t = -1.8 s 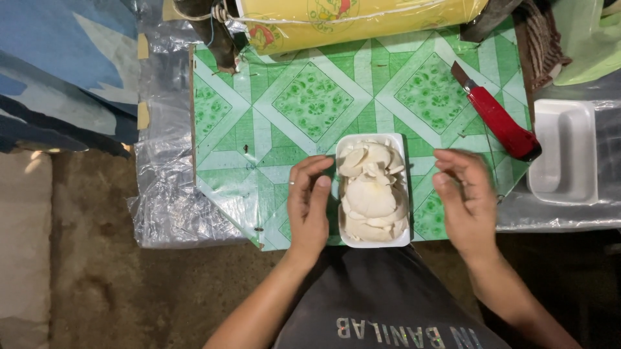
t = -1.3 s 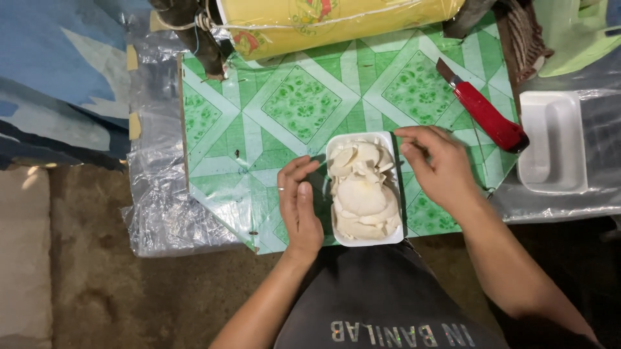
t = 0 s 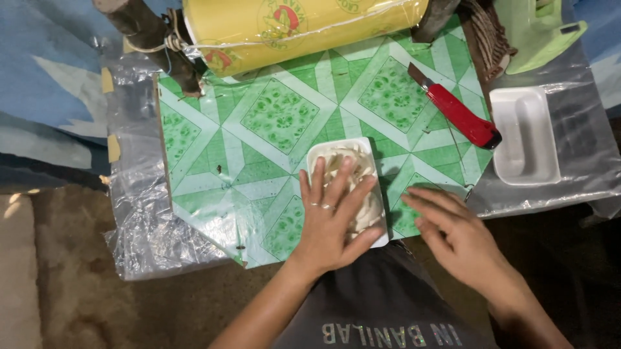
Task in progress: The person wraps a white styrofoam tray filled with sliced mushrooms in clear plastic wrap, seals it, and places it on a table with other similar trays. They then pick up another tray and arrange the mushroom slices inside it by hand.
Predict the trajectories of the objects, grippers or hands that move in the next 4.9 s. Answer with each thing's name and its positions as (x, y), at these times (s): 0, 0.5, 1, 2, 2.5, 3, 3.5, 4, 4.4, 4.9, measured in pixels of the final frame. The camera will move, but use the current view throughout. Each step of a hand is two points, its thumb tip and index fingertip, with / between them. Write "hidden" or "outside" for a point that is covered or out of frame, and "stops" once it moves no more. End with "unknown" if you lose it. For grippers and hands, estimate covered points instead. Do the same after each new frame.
left hand: (376, 226)/(368, 177) (302, 197)/(310, 153) (326, 205)/(317, 159) (293, 203)/(306, 158) (344, 261)/(334, 239) (358, 244)/(352, 226) (342, 238)/(329, 222) (346, 238)/(343, 223) (345, 235)/(338, 222) (337, 236)/(332, 227)
right hand: (421, 223)/(402, 195) (358, 207)/(373, 149) (343, 198)/(351, 149) (384, 177)/(362, 139) (407, 185)/(384, 146) (407, 181)/(385, 146) (404, 179)/(385, 145) (403, 180)/(384, 145) (393, 184)/(383, 146) (405, 181)/(385, 145)

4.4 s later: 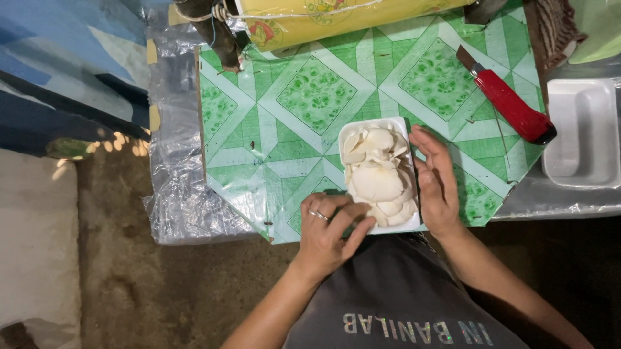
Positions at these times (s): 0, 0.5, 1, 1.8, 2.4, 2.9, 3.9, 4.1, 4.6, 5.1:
large white oyster mushroom piece: (376, 181) (376, 181) (376, 181) (376, 181) (383, 182) (363, 164) (360, 185) (382, 180) (378, 173) (378, 173)
left hand: (372, 221)/(366, 208) (364, 222)/(359, 213) (345, 185)/(350, 178) (383, 161)/(385, 133) (371, 155)/(376, 137) (340, 133)/(345, 123) (368, 149)/(364, 135) (395, 144)/(399, 135) (330, 139)/(350, 111) (338, 183)/(349, 132)
right hand: (427, 173)/(419, 133) (441, 171)/(422, 134) (446, 171)/(422, 133) (443, 169)/(421, 131) (438, 169)/(418, 131) (439, 168)/(419, 131) (441, 166)/(420, 131) (443, 168)/(422, 131) stops

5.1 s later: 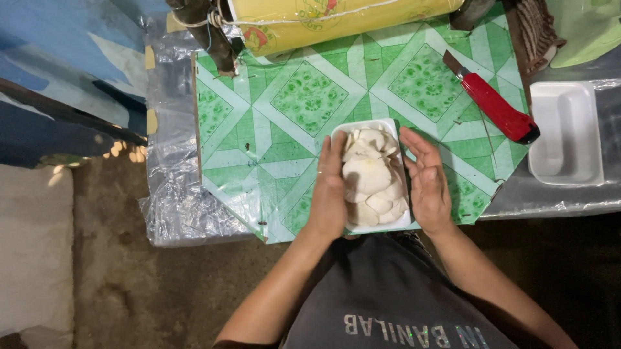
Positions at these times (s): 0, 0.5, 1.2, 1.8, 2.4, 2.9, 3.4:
left hand: (329, 181)/(341, 134) (334, 164)/(340, 145) (380, 161)/(372, 147) (363, 168)/(348, 127) (308, 164)/(329, 130) (327, 181)/(330, 168) (339, 190)/(346, 174)
right hand: (435, 168)/(411, 132) (430, 172)/(410, 132) (423, 171)/(409, 134) (421, 175)/(394, 134) (428, 167)/(406, 125) (356, 180)/(349, 147) (365, 171)/(352, 147)

